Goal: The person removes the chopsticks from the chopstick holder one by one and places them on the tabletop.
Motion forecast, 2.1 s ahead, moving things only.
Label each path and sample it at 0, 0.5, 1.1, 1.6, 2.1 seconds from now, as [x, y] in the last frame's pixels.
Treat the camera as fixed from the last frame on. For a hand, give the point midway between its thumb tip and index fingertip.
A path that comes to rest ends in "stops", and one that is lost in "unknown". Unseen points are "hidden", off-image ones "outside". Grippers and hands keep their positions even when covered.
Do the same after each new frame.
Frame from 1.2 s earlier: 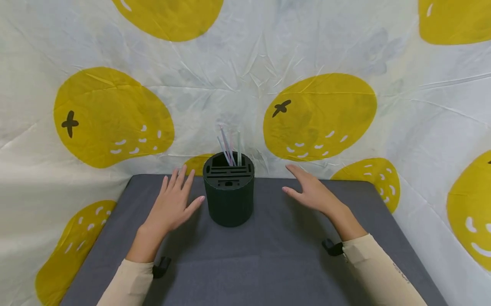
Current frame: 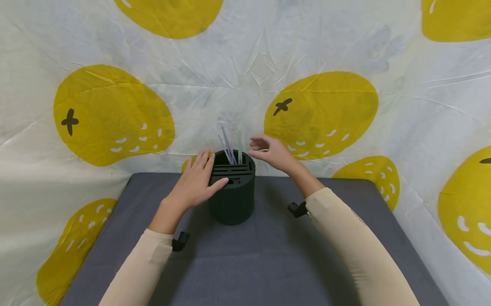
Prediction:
right hand: [254, 146] [245, 148] [243, 150] [245, 151] [250, 140]

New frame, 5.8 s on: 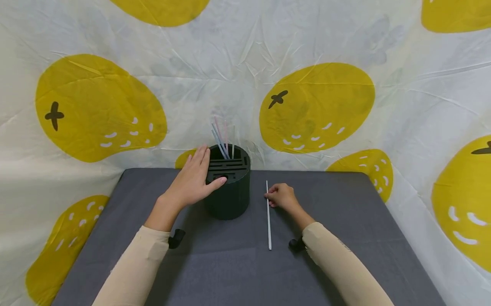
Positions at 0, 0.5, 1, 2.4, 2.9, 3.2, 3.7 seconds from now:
right hand: [271, 197] [271, 199] [275, 195] [245, 143] [237, 144] [236, 144] [247, 134]

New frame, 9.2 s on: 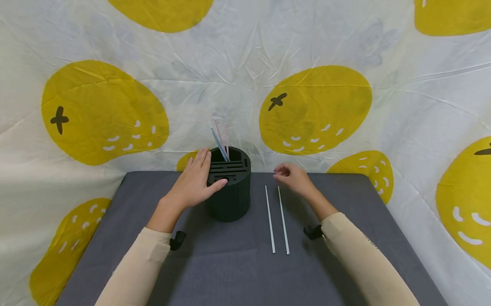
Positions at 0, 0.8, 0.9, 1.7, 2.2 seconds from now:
right hand: [280, 175] [243, 147] [239, 145] [223, 146] [227, 140]

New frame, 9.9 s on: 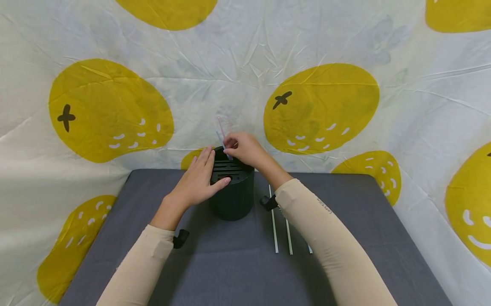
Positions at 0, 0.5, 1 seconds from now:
right hand: [228, 149] [228, 150] [234, 140]

